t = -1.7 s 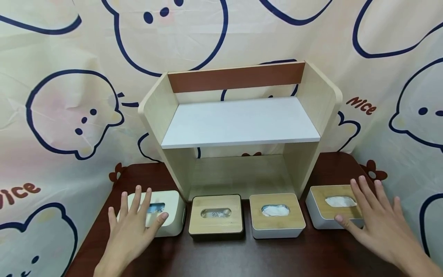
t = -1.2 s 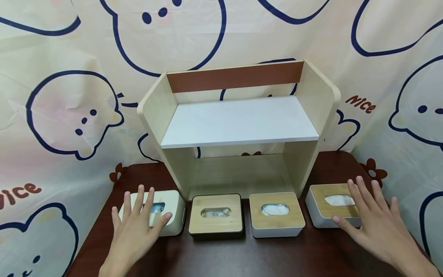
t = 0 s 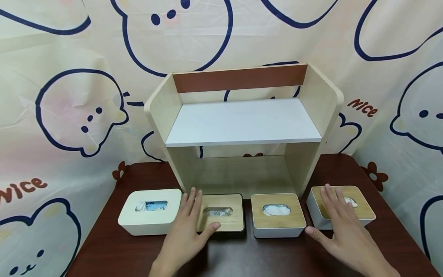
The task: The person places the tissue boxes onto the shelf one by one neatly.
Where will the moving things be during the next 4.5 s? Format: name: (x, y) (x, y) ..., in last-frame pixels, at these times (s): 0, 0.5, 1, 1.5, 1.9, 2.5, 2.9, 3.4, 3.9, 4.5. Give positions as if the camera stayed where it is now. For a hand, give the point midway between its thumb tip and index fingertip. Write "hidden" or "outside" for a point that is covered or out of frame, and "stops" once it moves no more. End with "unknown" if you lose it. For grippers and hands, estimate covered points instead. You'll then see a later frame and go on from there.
white tissue box with wooden lid: (278, 215) (278, 215) (278, 215) (278, 215) (278, 215) (278, 215) (278, 215) (278, 214) (276, 202) (272, 186)
left hand: (205, 207) (227, 212) (240, 215) (249, 217) (254, 219) (253, 216) (253, 218) (254, 217) (252, 205) (250, 188)
right hand: (308, 208) (299, 212) (293, 214) (289, 218) (289, 217) (292, 219) (293, 219) (294, 217) (291, 204) (286, 189)

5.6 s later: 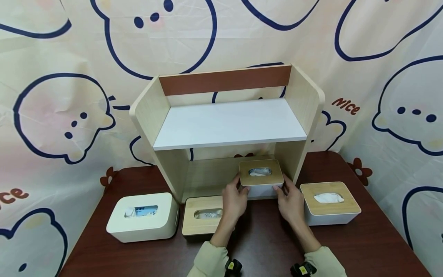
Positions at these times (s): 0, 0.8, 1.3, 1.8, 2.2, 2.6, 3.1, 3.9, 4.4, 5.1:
black tissue box with wooden lid: (205, 218) (205, 218) (205, 218) (205, 218) (205, 218) (205, 218) (207, 221) (206, 221) (207, 219) (207, 206)
left hand: (241, 178) (242, 177) (231, 181) (206, 190) (193, 200) (188, 211) (185, 219) (184, 224) (186, 223) (186, 210)
right hand: (275, 180) (275, 179) (277, 181) (263, 193) (247, 203) (232, 212) (228, 220) (226, 222) (226, 220) (226, 207)

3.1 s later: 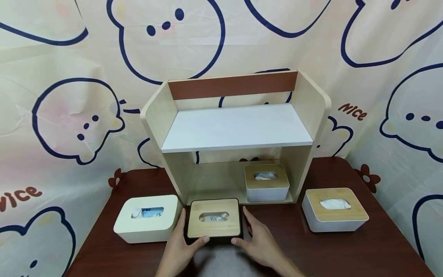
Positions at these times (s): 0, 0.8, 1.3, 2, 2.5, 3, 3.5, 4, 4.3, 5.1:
black tissue box with wooden lid: (214, 221) (212, 222) (212, 220) (213, 208) (214, 198) (215, 191) (214, 186) stops
left hand: (191, 221) (189, 226) (191, 225) (191, 212) (192, 203) (194, 195) (193, 190) (193, 188) (193, 188) (196, 187)
right hand: (233, 223) (231, 225) (231, 223) (232, 210) (232, 199) (232, 192) (230, 188) (230, 186) (230, 186) (226, 193)

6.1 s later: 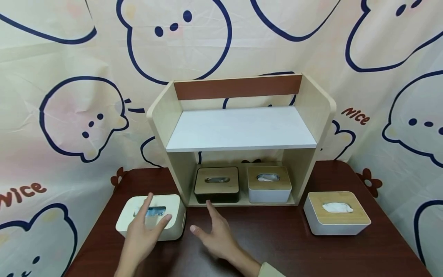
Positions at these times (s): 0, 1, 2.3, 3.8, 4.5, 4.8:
cream plastic tissue box: (152, 217) (152, 217) (157, 222) (203, 213) (214, 203) (214, 198)
left hand: (156, 203) (116, 217) (132, 226) (174, 218) (183, 207) (182, 201)
right hand: (196, 212) (175, 222) (179, 225) (226, 214) (237, 206) (238, 201)

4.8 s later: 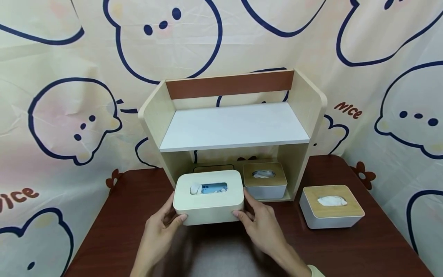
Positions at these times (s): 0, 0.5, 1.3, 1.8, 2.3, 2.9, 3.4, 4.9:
cream plastic tissue box: (209, 197) (208, 187) (202, 173) (198, 157) (195, 144) (195, 124) (195, 118) (196, 118)
left hand: (178, 201) (175, 191) (165, 176) (158, 161) (155, 146) (159, 124) (160, 117) (167, 153)
right hand: (234, 199) (234, 189) (232, 172) (230, 158) (229, 143) (222, 121) (220, 114) (258, 151)

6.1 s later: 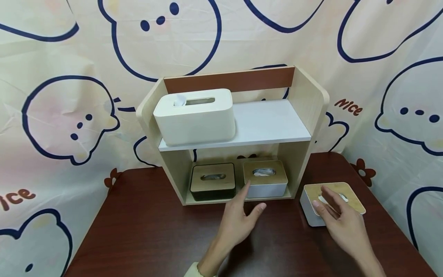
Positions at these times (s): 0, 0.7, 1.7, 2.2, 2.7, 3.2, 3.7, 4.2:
white tissue box with wooden lid: (333, 203) (333, 203) (334, 204) (334, 204) (334, 205) (333, 208) (328, 208) (310, 203)
left hand: (253, 192) (286, 199) (307, 206) (310, 208) (309, 207) (307, 206) (300, 205) (279, 198)
right hand: (313, 193) (351, 199) (347, 205) (344, 207) (347, 208) (352, 211) (347, 207) (327, 203)

